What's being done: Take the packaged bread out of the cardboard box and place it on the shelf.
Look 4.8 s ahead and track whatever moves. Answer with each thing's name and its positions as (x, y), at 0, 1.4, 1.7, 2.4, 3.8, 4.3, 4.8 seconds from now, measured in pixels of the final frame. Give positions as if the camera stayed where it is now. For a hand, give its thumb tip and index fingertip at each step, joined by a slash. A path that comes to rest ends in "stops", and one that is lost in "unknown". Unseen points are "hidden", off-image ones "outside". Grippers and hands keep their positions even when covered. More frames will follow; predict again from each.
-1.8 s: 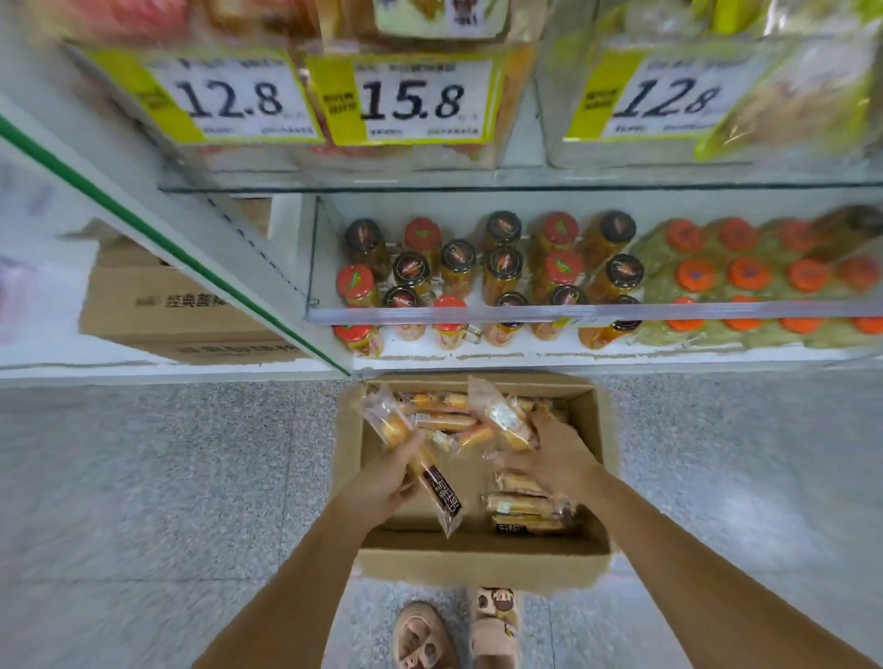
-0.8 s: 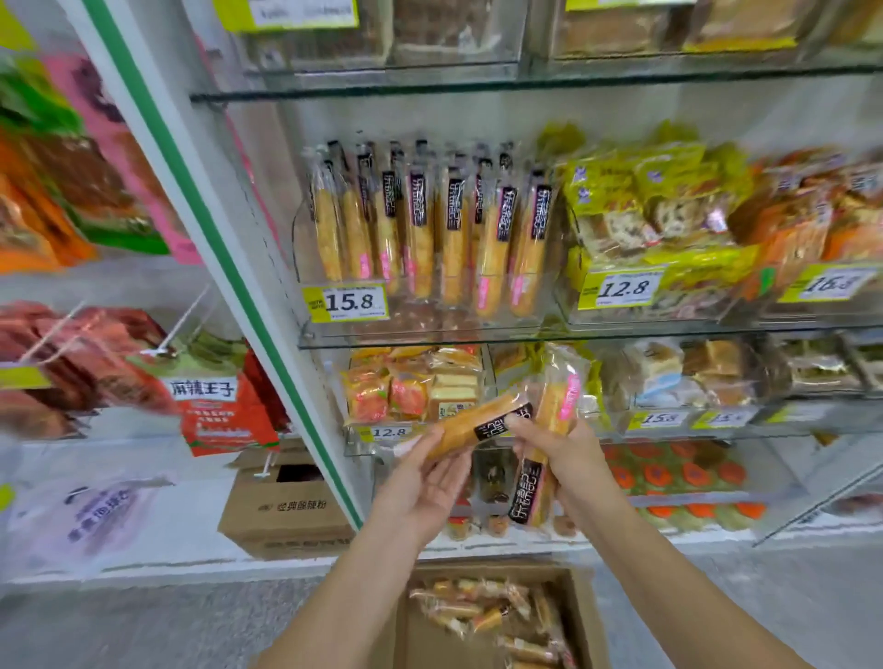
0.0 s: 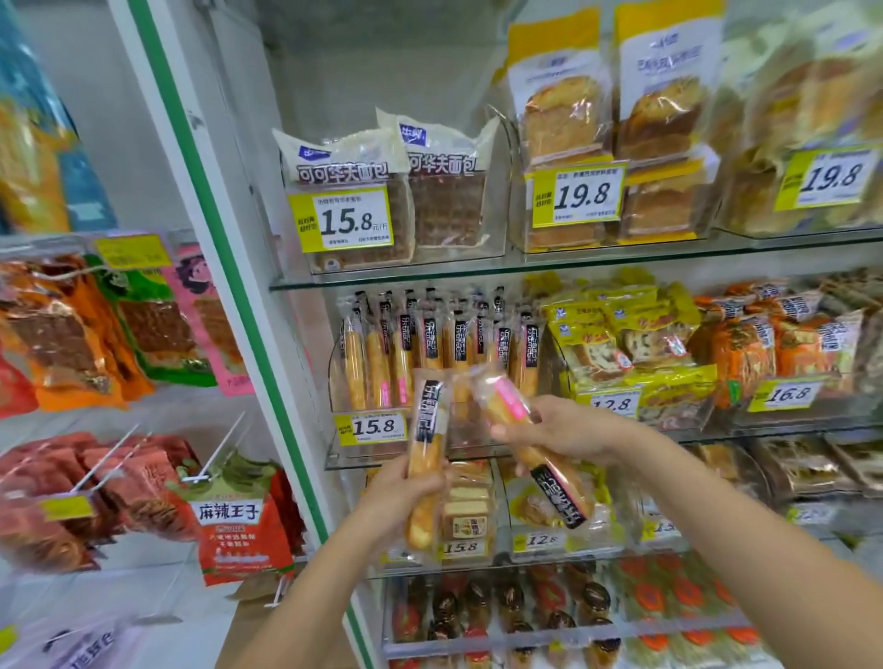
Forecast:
wrapped bread stick with black label: (426, 462) (374, 387) (394, 354) (429, 380) hidden hidden hidden
wrapped bread stick with black label: (535, 452) (480, 337) (466, 346) (456, 376) hidden hidden hidden
left hand: (465, 487)/(454, 468) (399, 380)/(397, 400) (430, 357)/(408, 345) (447, 372)/(424, 374) outside outside outside
right hand: (487, 433)/(503, 443) (496, 336)/(502, 306) (469, 353)/(459, 318) (453, 342)/(444, 314) outside outside outside

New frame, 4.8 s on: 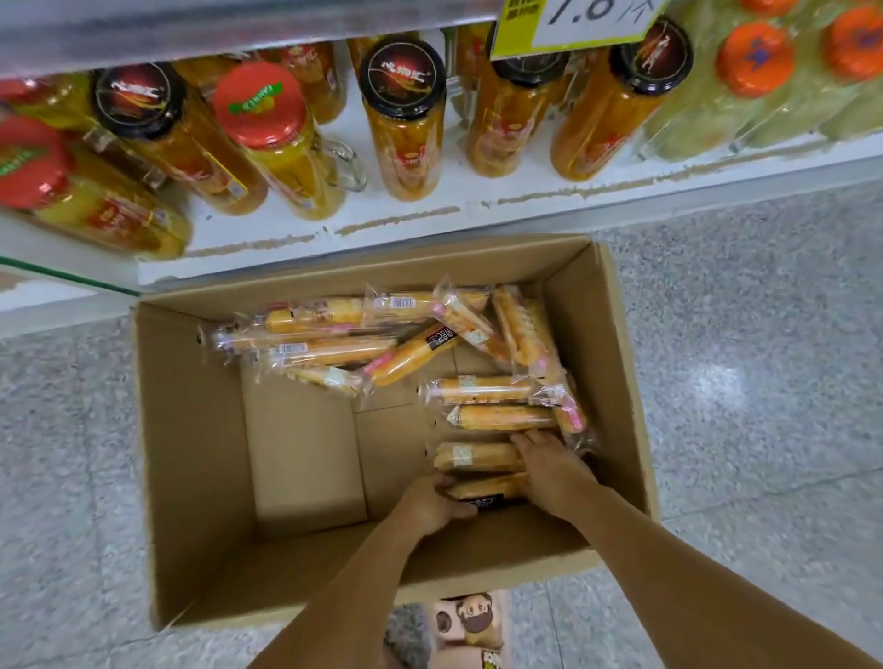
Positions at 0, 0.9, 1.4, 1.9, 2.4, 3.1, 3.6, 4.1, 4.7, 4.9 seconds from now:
wrapped bread stick with black label: (486, 490) (281, 529) hidden hidden hidden hidden hidden hidden hidden hidden
wrapped bread stick with black label: (483, 455) (481, 424) hidden hidden hidden hidden hidden hidden hidden hidden
left hand: (477, 511)/(462, 487) (192, 456)/(183, 453) unknown
right hand: (519, 474)/(511, 430) (483, 576)/(475, 462) unknown

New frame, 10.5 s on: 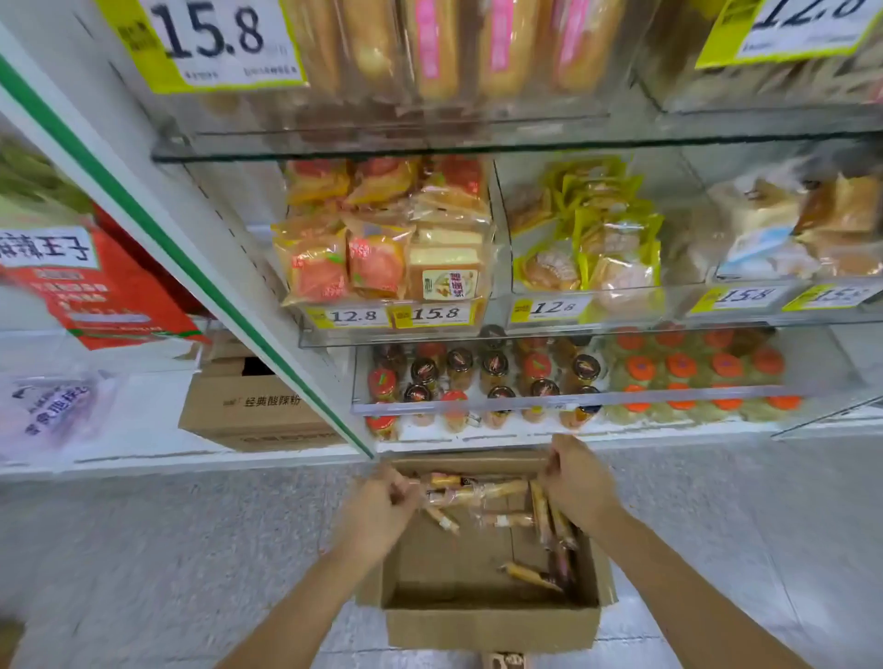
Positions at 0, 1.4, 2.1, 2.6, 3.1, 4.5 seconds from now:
wrapped bread stick with black label: (441, 481) (455, 488) (470, 453) (476, 334) outside outside
wrapped bread stick with black label: (499, 490) (503, 499) (532, 484) (583, 382) hidden outside
left hand: (424, 486)/(410, 501) (434, 503)/(430, 496) (468, 475)/(462, 478) (483, 397)/(464, 373) outside outside
right hand: (542, 472)/(546, 472) (490, 495)/(489, 501) (518, 479)/(525, 480) (555, 410)/(600, 394) unknown

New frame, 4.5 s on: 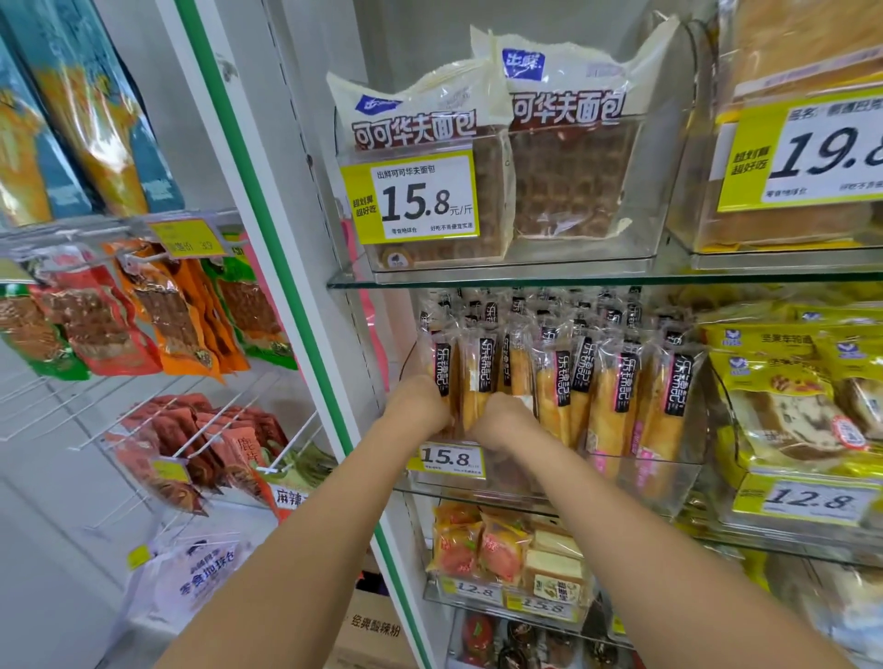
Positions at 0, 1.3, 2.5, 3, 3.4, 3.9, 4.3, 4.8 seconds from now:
wrapped bread stick with black label: outside outside outside outside outside outside (444, 641) (400, 437)
wrapped bread stick with black label: outside outside outside outside outside outside (539, 665) (542, 418)
left hand: (445, 414)/(435, 410) outside outside outside outside outside outside (446, 467)/(432, 465)
right hand: (467, 431)/(481, 435) outside outside outside outside outside (527, 661)/(554, 642) (534, 455)/(529, 395)

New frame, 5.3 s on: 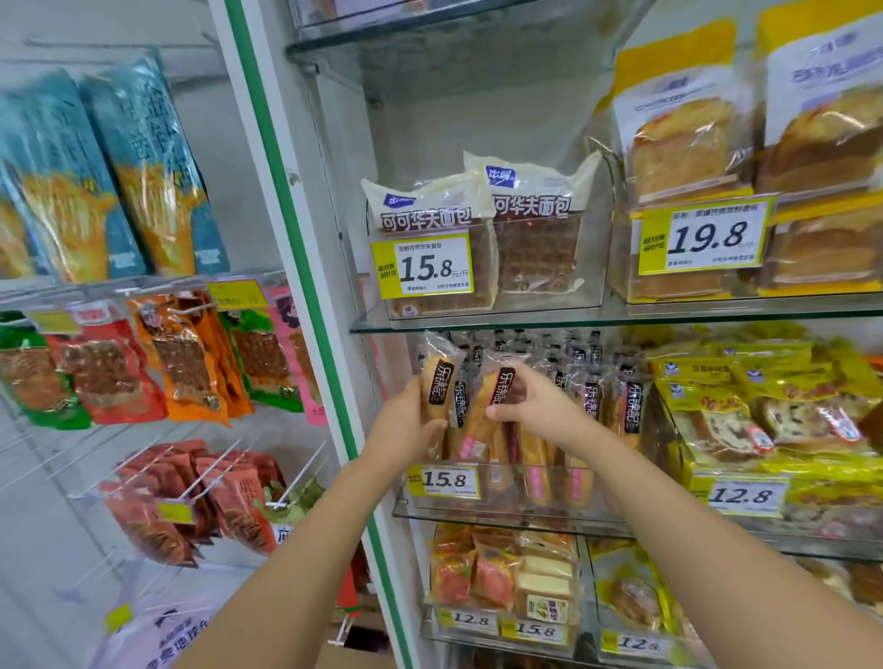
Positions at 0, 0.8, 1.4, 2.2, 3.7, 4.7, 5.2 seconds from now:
wrapped bread stick with black label: (437, 393) (427, 406) (432, 411) (425, 413) hidden hidden hidden
wrapped bread stick with black label: (486, 410) (461, 404) (470, 414) (477, 415) hidden hidden hidden
left hand: (449, 419)/(432, 385) (439, 437)/(416, 414) (455, 436)/(430, 431) (442, 426)/(418, 435) outside outside outside
right hand: (481, 414)/(488, 377) (458, 440)/(469, 419) (459, 451)/(486, 449) (462, 418)/(497, 427) outside outside outside

